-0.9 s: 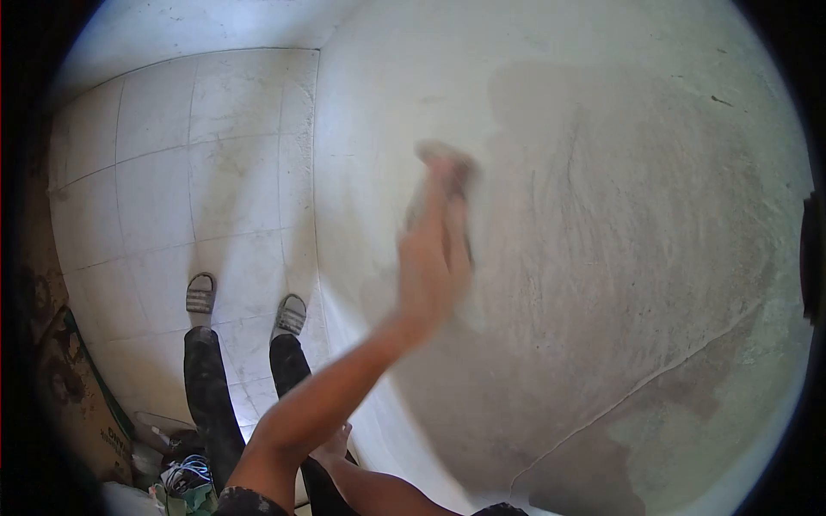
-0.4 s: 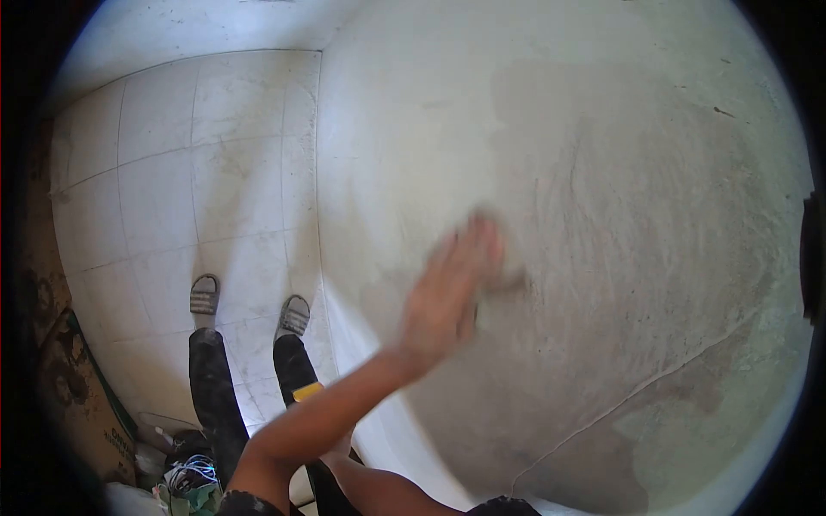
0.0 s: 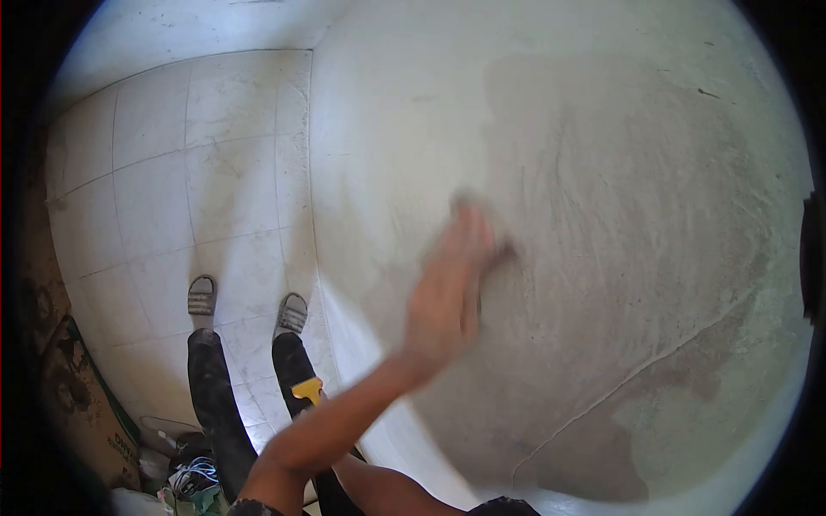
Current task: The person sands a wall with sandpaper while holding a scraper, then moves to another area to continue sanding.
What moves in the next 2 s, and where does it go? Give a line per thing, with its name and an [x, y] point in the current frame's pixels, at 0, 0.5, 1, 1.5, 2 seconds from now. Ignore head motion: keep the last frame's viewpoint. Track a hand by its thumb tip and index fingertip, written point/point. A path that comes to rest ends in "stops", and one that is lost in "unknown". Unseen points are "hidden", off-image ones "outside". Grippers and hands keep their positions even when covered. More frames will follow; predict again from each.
sandpaper piece: [480, 236] [501, 379] [355, 251] [440, 370] [350, 286]
left hand: [465, 272]/[487, 229] [480, 328]/[483, 296] [379, 280]/[375, 273] [425, 363]/[420, 335] [381, 304]/[385, 292]
right hand: [303, 416]/[321, 397] [307, 417]/[326, 399] [313, 437]/[324, 413] [313, 414]/[332, 395] [318, 433]/[329, 408]

